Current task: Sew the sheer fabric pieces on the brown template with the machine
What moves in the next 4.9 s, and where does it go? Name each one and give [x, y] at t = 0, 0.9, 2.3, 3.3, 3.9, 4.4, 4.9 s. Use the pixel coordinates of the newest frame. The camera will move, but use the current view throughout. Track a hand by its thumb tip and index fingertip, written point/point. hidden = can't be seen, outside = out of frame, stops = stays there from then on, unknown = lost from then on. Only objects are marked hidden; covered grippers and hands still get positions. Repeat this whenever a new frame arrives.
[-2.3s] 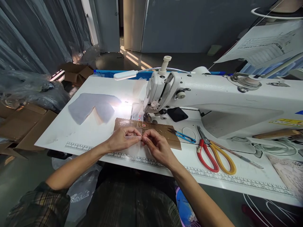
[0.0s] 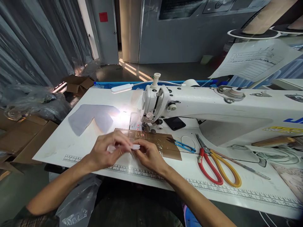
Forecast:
sheer pale fabric piece: [125, 150] [130, 134] [132, 142] [134, 142] [135, 139] stops
right hand: [133, 149]/[129, 148] [148, 147]/[138, 142] [151, 138]/[142, 134] [149, 141]/[140, 136] [149, 145]/[139, 144] [148, 142]/[140, 138] [149, 142]/[141, 138]

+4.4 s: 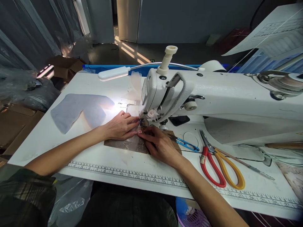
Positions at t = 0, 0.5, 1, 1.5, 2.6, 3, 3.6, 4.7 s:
sheer pale fabric piece: [131, 136] [130, 136] [131, 136] [132, 136] [132, 130] [131, 129] [132, 135] [135, 131]
left hand: [137, 133]/[138, 124] [136, 131]/[139, 123] [136, 130]/[140, 124] [136, 137]/[137, 134] [139, 128]/[137, 122] [136, 133]/[136, 125] [131, 131]/[131, 131] [131, 147]/[133, 148]
right hand: [146, 140]/[136, 135] [147, 140]/[137, 135] [148, 140]/[137, 135] [147, 140]/[139, 135] [149, 136]/[141, 129] [153, 130]/[147, 132] [152, 133]/[143, 128] [147, 140]/[138, 136]

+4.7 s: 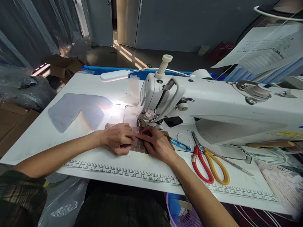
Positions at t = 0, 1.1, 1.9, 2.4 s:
sheer pale fabric piece: [133, 131] [129, 123] [129, 118] [129, 113]
left hand: [129, 146]/[130, 147] [132, 139]/[134, 134] [132, 135]/[134, 127] [133, 133]/[134, 126]
right hand: [144, 140]/[136, 136] [144, 136]/[137, 129] [149, 133]/[142, 130] [152, 124]/[149, 132]

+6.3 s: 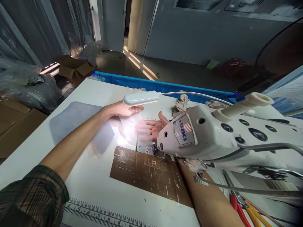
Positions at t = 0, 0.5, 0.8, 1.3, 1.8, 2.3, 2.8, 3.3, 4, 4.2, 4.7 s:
sheer pale fabric piece: [132, 126] [142, 113] [148, 106] [142, 107] stops
sheer pale fabric piece: [80, 117] [80, 117] [80, 117] [80, 117] [80, 117] [80, 117] [80, 117] [83, 123] outside [147, 198] [151, 191]

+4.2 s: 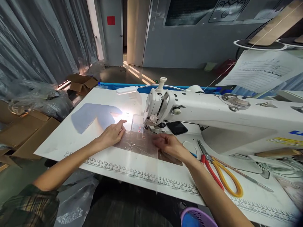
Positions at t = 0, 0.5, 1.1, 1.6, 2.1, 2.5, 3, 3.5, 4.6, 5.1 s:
sheer pale fabric piece: [137, 151] [141, 149] [131, 145] [134, 142] [134, 134] [134, 143] stops
left hand: [124, 130]/[127, 123] [136, 156]/[142, 144] [131, 129]/[132, 131] [134, 136]/[131, 123] [140, 124]/[141, 114] [125, 158]/[127, 156] [131, 156]/[134, 153] [128, 152]/[131, 155] [129, 154]/[131, 157] [130, 157]/[132, 159]
right hand: [153, 142]/[153, 142] [156, 140]/[159, 142] [141, 136]/[138, 136] [147, 142]/[141, 136] stops

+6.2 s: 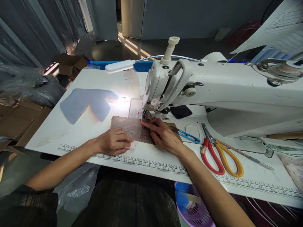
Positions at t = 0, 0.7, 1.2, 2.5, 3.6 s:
sheer pale fabric piece: [131, 132] [134, 128] [132, 126] [133, 123] [133, 129]
left hand: [129, 147]/[130, 147] [137, 132]/[140, 125] [138, 126]/[139, 120] [141, 122]/[141, 115] [127, 141]/[127, 142]
right hand: [152, 131]/[140, 124] [150, 134]/[139, 130] [149, 134]/[139, 130] [150, 132]/[140, 126] [148, 127]/[139, 120]

